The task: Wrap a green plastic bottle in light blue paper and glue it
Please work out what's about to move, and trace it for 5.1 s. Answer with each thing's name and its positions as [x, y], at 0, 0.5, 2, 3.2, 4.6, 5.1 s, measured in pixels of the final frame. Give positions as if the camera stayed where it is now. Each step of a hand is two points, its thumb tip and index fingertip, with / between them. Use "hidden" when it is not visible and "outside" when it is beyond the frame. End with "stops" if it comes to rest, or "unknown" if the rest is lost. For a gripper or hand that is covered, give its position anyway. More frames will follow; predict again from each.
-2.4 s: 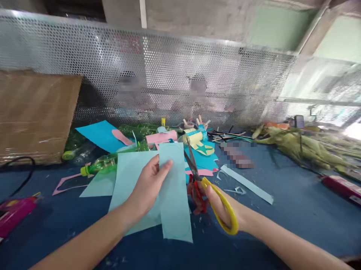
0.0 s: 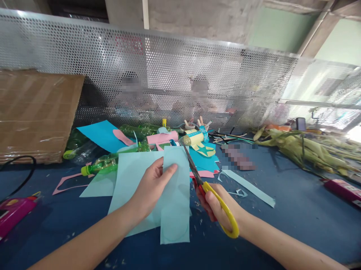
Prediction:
scissors with yellow and red handles: [203, 186] [203, 186] [205, 187] [205, 188] [202, 193] [202, 194]
wide light blue paper strip: [176, 194] [170, 191] [165, 188] [160, 186] [158, 188] [157, 189]
left hand: [181, 164]/[179, 166] [180, 163]/[179, 162] [174, 161]/[175, 161] [173, 162]/[172, 166] [171, 173]/[158, 180] [170, 174]/[160, 182]
right hand: [203, 192]/[206, 204] [203, 191]/[206, 204] [205, 192]/[205, 205] [206, 193]/[208, 206] [206, 208]/[203, 211] [207, 210]/[205, 212]

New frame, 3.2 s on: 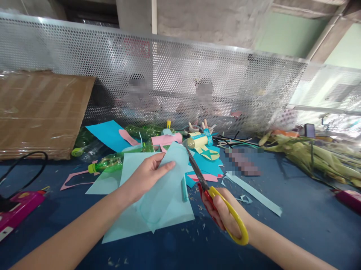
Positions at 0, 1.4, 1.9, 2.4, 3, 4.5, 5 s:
wide light blue paper strip: [165, 187] [162, 189] [162, 189] [162, 190] [163, 192] [155, 190] [154, 189]
left hand: [178, 163]/[177, 167] [176, 174]/[163, 180] [175, 175]/[165, 183] [176, 176]/[166, 182] [178, 178]/[167, 186] [174, 177]/[169, 185] [171, 176]/[164, 184]
right hand: [211, 196]/[212, 210] [211, 211]/[207, 214] [212, 213]/[209, 215] [213, 217]/[205, 216] [215, 216]/[206, 216] [216, 210]/[212, 215] [214, 211]/[213, 217]

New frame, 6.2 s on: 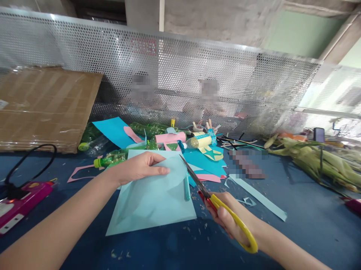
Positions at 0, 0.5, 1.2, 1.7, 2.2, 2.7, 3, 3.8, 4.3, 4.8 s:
scissors with yellow and red handles: [212, 198] [211, 199] [211, 200] [211, 200] [210, 205] [211, 209] stops
wide light blue paper strip: [154, 184] [151, 182] [149, 183] [149, 183] [146, 187] [147, 195] [150, 196] stops
left hand: [172, 173]/[165, 178] [172, 168]/[163, 175] [170, 168]/[164, 174] [169, 167]/[163, 174] [170, 170]/[157, 177] [175, 179]/[157, 183] [178, 181]/[163, 188] [176, 185]/[164, 191] [172, 184]/[162, 189] [172, 185]/[162, 190]
right hand: [218, 210]/[219, 219] [218, 208]/[218, 219] [216, 209]/[218, 219] [216, 210]/[218, 222] [217, 221]/[214, 224] [224, 234]/[210, 230] [222, 234]/[211, 228] [219, 235]/[220, 230] [218, 234]/[222, 231] [219, 231]/[221, 232]

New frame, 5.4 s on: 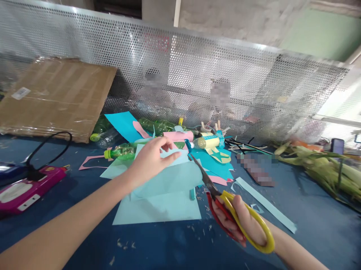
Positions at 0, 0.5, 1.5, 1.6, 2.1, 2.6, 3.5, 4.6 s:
scissors with yellow and red handles: [219, 197] [223, 191] [222, 191] [222, 191] [222, 192] [223, 192] [223, 194] [249, 169]
wide light blue paper strip: [166, 177] [173, 165] [177, 155] [177, 155] [180, 155] [180, 155] [182, 153] [197, 217]
left hand: [181, 154]/[174, 152] [202, 176]/[199, 189] [187, 161]/[171, 182] [187, 162]/[167, 180] [190, 159]/[162, 177] [190, 159]/[162, 175] [188, 157]/[177, 169] [199, 237]/[207, 237]
right hand: [231, 194]/[223, 218] [241, 193]/[223, 210] [233, 205]/[220, 212] [234, 205]/[221, 212] [233, 203]/[223, 212] [235, 202]/[224, 212] [234, 200]/[222, 212] [220, 182]/[235, 184]

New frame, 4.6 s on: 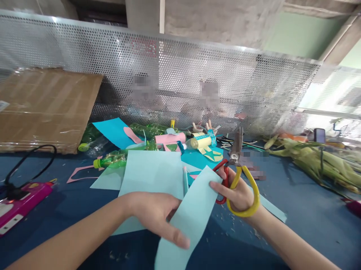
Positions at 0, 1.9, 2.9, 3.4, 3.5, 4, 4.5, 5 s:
scissors with yellow and red handles: [235, 167] hidden [214, 193] stops
wide light blue paper strip: [189, 220] [193, 203] [195, 201] [193, 201] [188, 200] [181, 195] [171, 188] [168, 187]
left hand: [190, 240]/[199, 238] [192, 173]/[190, 188] [193, 174]/[196, 188] [190, 173]/[195, 186] [189, 171]/[190, 184] [185, 168]/[184, 182] [182, 164]/[178, 179] [181, 164]/[179, 171]

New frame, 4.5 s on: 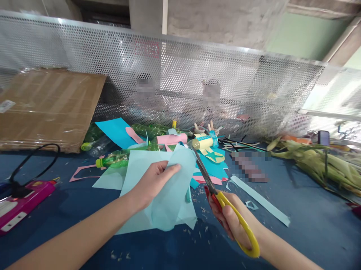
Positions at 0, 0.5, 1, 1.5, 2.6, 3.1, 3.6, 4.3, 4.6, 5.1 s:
scissors with yellow and red handles: [217, 195] [217, 195] [216, 195] [215, 198] [214, 202] [215, 201] [215, 202] [213, 204] [213, 205] [213, 207]
wide light blue paper strip: [173, 188] [170, 187] [168, 186] [161, 186] [163, 192] [163, 193] [158, 191] [155, 188] stops
left hand: [184, 165]/[180, 180] [183, 164]/[181, 172] [181, 164]/[179, 172] [178, 162]/[174, 171] [182, 171]/[157, 174] [182, 171]/[157, 175] [181, 171]/[164, 180] [177, 172]/[165, 181] [176, 171]/[159, 180] [174, 172]/[163, 182]
right hand: [224, 207]/[218, 214] [224, 205]/[218, 214] [223, 206]/[218, 214] [219, 209]/[218, 218] [221, 221]/[215, 219] [222, 217]/[216, 219] [221, 218]/[218, 220] [217, 220]/[219, 223] stops

